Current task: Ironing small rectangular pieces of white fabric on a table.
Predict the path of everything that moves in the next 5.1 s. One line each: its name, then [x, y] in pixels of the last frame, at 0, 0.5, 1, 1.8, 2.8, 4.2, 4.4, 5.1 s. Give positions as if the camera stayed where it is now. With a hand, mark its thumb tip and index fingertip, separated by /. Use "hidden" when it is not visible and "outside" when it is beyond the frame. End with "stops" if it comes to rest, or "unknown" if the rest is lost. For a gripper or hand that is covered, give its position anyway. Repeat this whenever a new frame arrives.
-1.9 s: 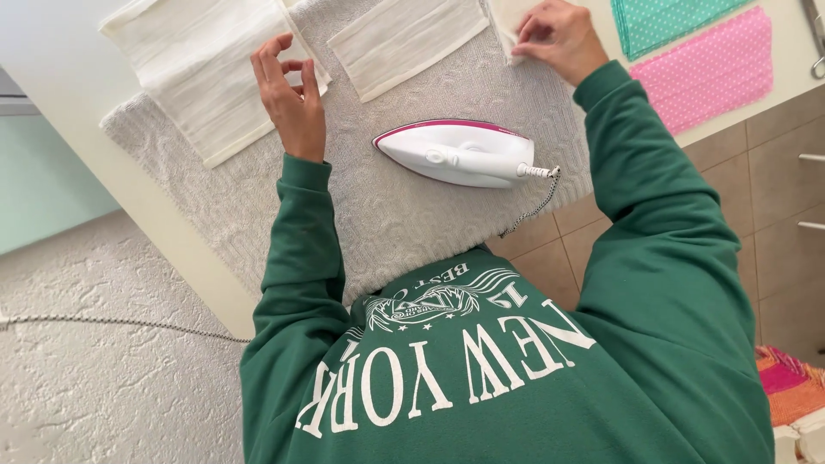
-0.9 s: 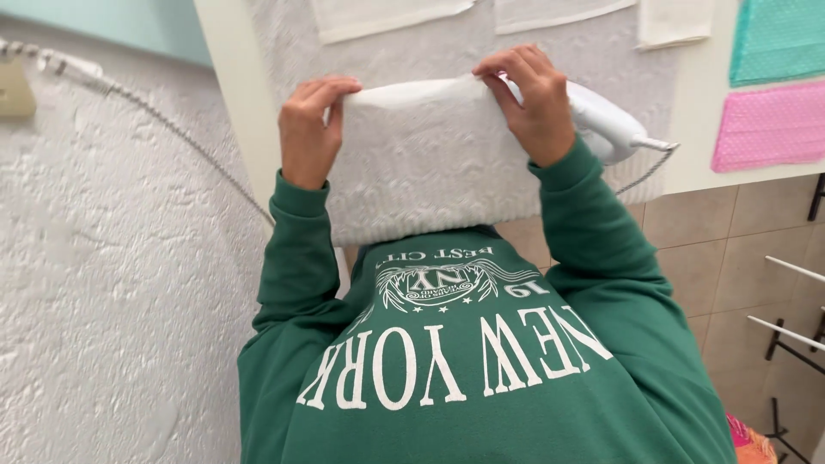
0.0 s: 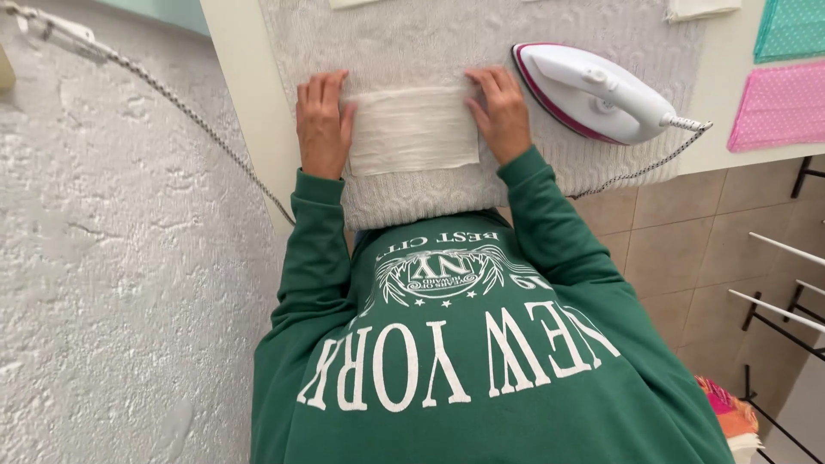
white and magenta iron: [593, 93] [593, 93] [593, 93] [590, 101] [553, 151] [529, 99] [524, 95] [495, 90]
left hand: [350, 109]/[348, 75] [340, 106]/[341, 98] [441, 95]/[441, 73] [443, 92]/[459, 86] [446, 91]/[461, 82] [429, 100]/[435, 91] [416, 100]/[422, 90] [384, 102]/[386, 91]
right hand: [468, 100]/[468, 76] [464, 90]/[465, 84] [462, 87]/[462, 82] [536, 71]/[547, 54] [591, 143]/[594, 147] [518, 111]/[549, 88] [512, 109]/[541, 85] [483, 105]/[505, 75]

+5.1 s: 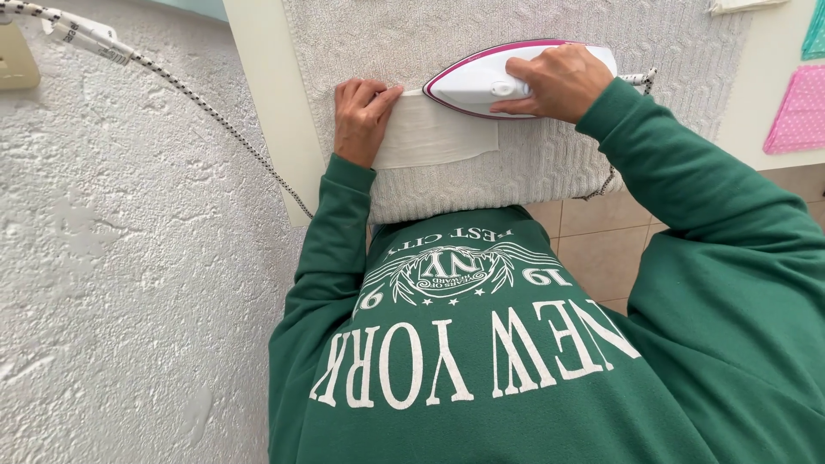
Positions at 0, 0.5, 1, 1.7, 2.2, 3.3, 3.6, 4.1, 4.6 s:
white and magenta iron: [513, 81] [493, 76] [480, 74] [450, 76] [432, 75] [525, 72] [548, 74] [571, 78] [555, 78]
left hand: [398, 99]/[401, 87] [367, 100]/[365, 90] [361, 103]/[364, 95] [360, 103]/[359, 87] [328, 123]/[316, 74] [400, 132]/[378, 96] stops
right hand: [499, 103]/[524, 71] [479, 98]/[502, 65] [465, 98]/[486, 64] [432, 101]/[455, 67] [412, 100]/[435, 67] [505, 81]/[541, 60] [529, 78]/[567, 62] [553, 78]/[595, 65] [538, 89]/[576, 70]

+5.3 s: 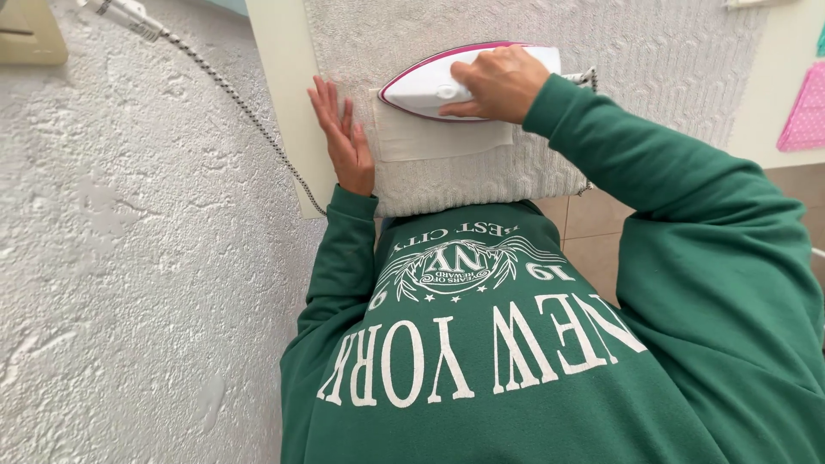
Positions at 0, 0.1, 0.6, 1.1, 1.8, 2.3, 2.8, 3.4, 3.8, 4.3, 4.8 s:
white and magenta iron: [464, 82] [455, 83] [458, 81] [567, 90] [624, 109] stops
small white fabric rectangle: [442, 134] [442, 134] [442, 134] [442, 134] [445, 129] [468, 136] [421, 42] [423, 101] [432, 128] [433, 125] [431, 119]
left hand: [360, 133]/[314, 93] [358, 134]/[308, 94] [362, 130]/[329, 89] [448, 86]/[453, 64] [464, 92]/[462, 84] [499, 129]/[499, 109] [369, 86]/[354, 67] [373, 148]/[365, 130] [370, 139]/[357, 131] [365, 103]/[363, 97] [363, 104]/[361, 89]
right hand: [446, 105]/[474, 78] [432, 103]/[459, 76] [439, 94]/[466, 67] [560, 85]/[600, 72] [540, 142]/[558, 120] [513, 182]/[493, 112] [512, 84]/[502, 53] [490, 125]/[504, 103] [497, 131]/[515, 110] [494, 86]/[498, 82] [492, 75]/[492, 61]

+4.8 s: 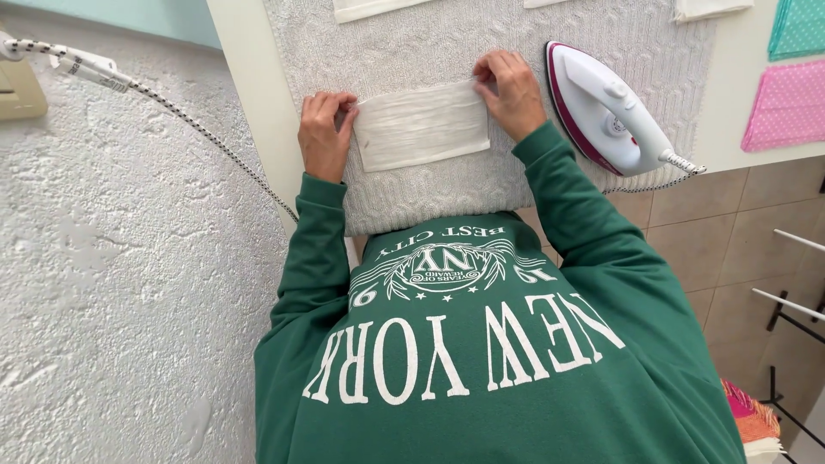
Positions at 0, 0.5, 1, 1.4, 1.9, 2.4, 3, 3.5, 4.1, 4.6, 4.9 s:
small white fabric rectangle: [421, 125] [425, 124] [415, 123] [414, 131] [415, 130] [393, 149] [393, 149] [407, 132] [426, 124] stops
left hand: [355, 112]/[352, 97] [314, 101]/[320, 83] [302, 159]/[295, 129] [357, 110]/[352, 93] [350, 110]/[347, 95] [333, 84]/[286, 48] [277, 100]/[230, 66] [377, 111]/[371, 91] [451, 90]/[455, 84] [444, 95]/[457, 85] [445, 95]/[459, 83]
right hand: [479, 83]/[478, 70] [485, 81]/[483, 71] [478, 81]/[474, 73] [476, 89]/[472, 76] [475, 87]/[474, 78] [333, 168]/[298, 104] [423, 57]/[421, 30] [461, 93]/[465, 82] [465, 87]/[464, 80] [474, 94]/[467, 85] [472, 95]/[464, 85]

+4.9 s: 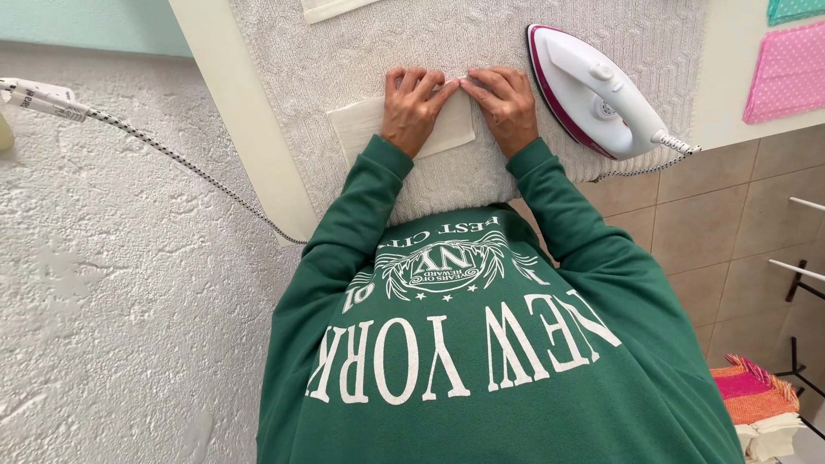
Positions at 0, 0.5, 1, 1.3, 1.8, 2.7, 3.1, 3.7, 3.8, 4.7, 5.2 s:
white and magenta iron: [593, 94] [592, 88] [550, 82] [548, 80] [526, 71] [482, 70] [466, 71] [437, 74] [433, 75] [403, 79] [407, 76]
small white fabric rectangle: [428, 129] [431, 125] [433, 125] [427, 125] [417, 125] [401, 124] [402, 124] [402, 127] [403, 127] [409, 122] [409, 122]
left hand: [443, 91]/[457, 78] [450, 89]/[457, 77] [446, 89]/[457, 76] [436, 89]/[443, 77] [412, 90]/[418, 81] [336, 108]/[334, 99] [330, 112]/[331, 104] [329, 111]/[330, 102] [328, 110]/[329, 101] [313, 115]/[300, 95] [315, 128]/[304, 91]
right hand: [471, 90]/[461, 80] [582, 86]/[614, 56] [531, 99]/[570, 72] [530, 95]/[568, 72] [511, 93]/[542, 63] [469, 92]/[495, 60] [451, 91]/[478, 59] [425, 96]/[451, 64] [422, 98]/[445, 63] [385, 100]/[410, 67] [392, 97]/[416, 63]

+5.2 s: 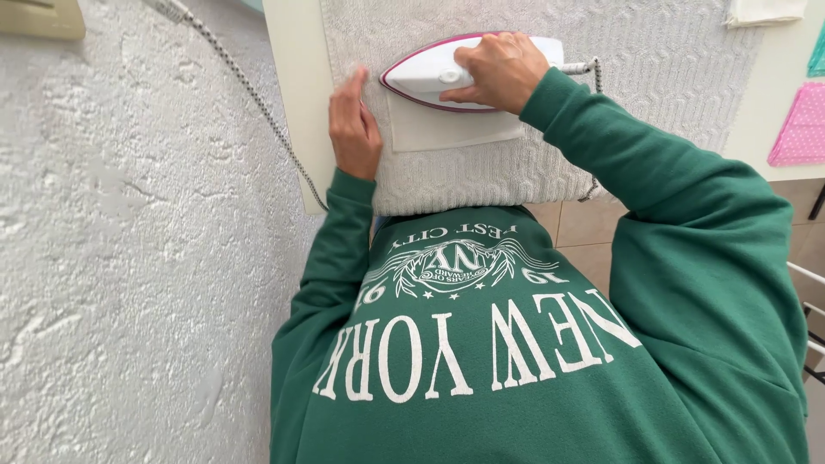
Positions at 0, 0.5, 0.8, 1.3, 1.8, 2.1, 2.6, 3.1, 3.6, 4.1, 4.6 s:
white and magenta iron: [467, 72] [526, 75] [553, 76] [596, 82] [571, 82] [565, 78] [566, 76] [565, 76] stops
left hand: [362, 110]/[362, 71] [388, 113]/[385, 78] [390, 114]/[384, 79] [389, 102]/[390, 74] [403, 93]/[393, 88] [399, 88]/[393, 80] [441, 85]/[442, 79] [438, 82]/[442, 76] [444, 81]/[447, 70] [443, 84]/[449, 74] [433, 93]/[449, 80]
right hand: [444, 91]/[473, 62] [505, 86]/[540, 64] [531, 86]/[569, 66] [575, 86]/[618, 70] [550, 95]/[588, 76] [545, 95]/[579, 72] [546, 95]/[579, 71] [546, 95]/[578, 69] [546, 96]/[579, 70] [547, 95]/[577, 68] [539, 95]/[566, 67]

